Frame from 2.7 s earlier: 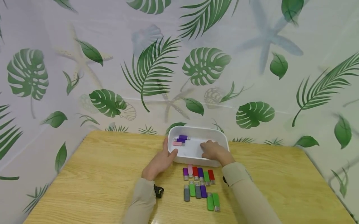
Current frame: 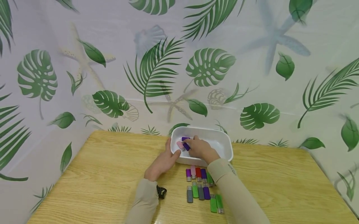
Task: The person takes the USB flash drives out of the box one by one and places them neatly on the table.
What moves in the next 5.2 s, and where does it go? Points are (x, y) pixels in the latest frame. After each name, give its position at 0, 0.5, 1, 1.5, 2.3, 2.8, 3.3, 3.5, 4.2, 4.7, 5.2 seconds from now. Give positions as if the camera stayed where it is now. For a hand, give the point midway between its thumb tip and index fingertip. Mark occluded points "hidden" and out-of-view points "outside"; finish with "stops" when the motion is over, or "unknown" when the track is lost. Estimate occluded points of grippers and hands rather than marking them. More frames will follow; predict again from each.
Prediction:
dark purple USB flash drive: (186, 146) (191, 146) (195, 148) (205, 141) (220, 163) (214, 181) (213, 175) (212, 175) (214, 174) (221, 177) (223, 177)
right hand: (192, 143) (194, 145) (199, 146) (205, 138) (217, 159) (212, 169) (212, 172) (212, 172) (213, 171) (220, 174) (223, 175)

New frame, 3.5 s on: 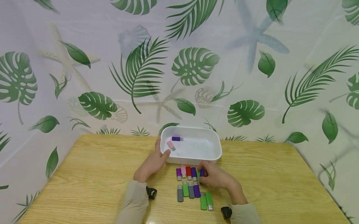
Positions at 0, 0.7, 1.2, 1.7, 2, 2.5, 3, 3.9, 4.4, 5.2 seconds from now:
dark purple USB flash drive: (202, 173) (203, 172) (211, 174) (212, 174) (209, 175) (210, 177) (210, 177) (209, 178) (208, 174) (208, 174)
green USB flash drive: (203, 202) (203, 202) (203, 202) (203, 202) (203, 202) (203, 202) (203, 202) (203, 202) (203, 195) (202, 191)
green USB flash drive: (209, 200) (209, 200) (209, 200) (209, 200) (209, 200) (209, 200) (209, 200) (209, 200) (210, 200) (207, 189)
right hand: (202, 169) (203, 169) (210, 172) (213, 172) (209, 172) (208, 171) (195, 167) (211, 181) (210, 191) (211, 186)

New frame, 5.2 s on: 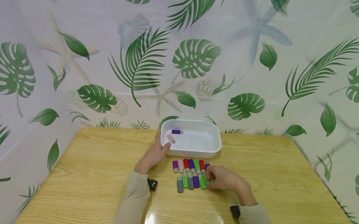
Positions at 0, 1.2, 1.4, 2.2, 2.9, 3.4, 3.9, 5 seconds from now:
right hand: (210, 178) (209, 165) (208, 166) (207, 165) (205, 163) (203, 165) (209, 174) (204, 167)

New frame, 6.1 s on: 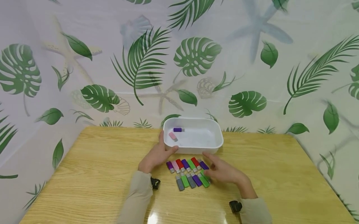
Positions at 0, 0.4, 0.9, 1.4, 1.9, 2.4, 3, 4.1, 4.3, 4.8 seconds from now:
pink USB flash drive: (173, 136) (173, 136) (173, 136) (173, 136) (173, 133) hidden hidden hidden (216, 170) (214, 172)
right hand: (207, 157) (207, 160) (190, 139) (178, 134) (177, 137) (180, 136) (187, 128) (209, 161) (216, 167) (216, 171)

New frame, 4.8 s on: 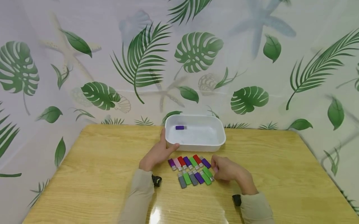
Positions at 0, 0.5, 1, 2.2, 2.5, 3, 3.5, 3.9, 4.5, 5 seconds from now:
right hand: (218, 167) (216, 166) (214, 165) (214, 165) (214, 164) (213, 163) (211, 160) (210, 160) (211, 159) (211, 148)

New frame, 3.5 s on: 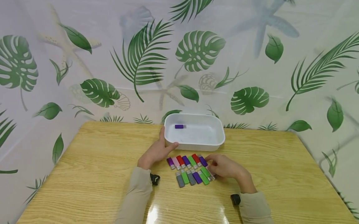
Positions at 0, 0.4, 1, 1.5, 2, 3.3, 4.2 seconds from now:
right hand: (209, 160) (209, 160) (210, 158) (210, 147) (196, 134) (185, 132) (186, 135)

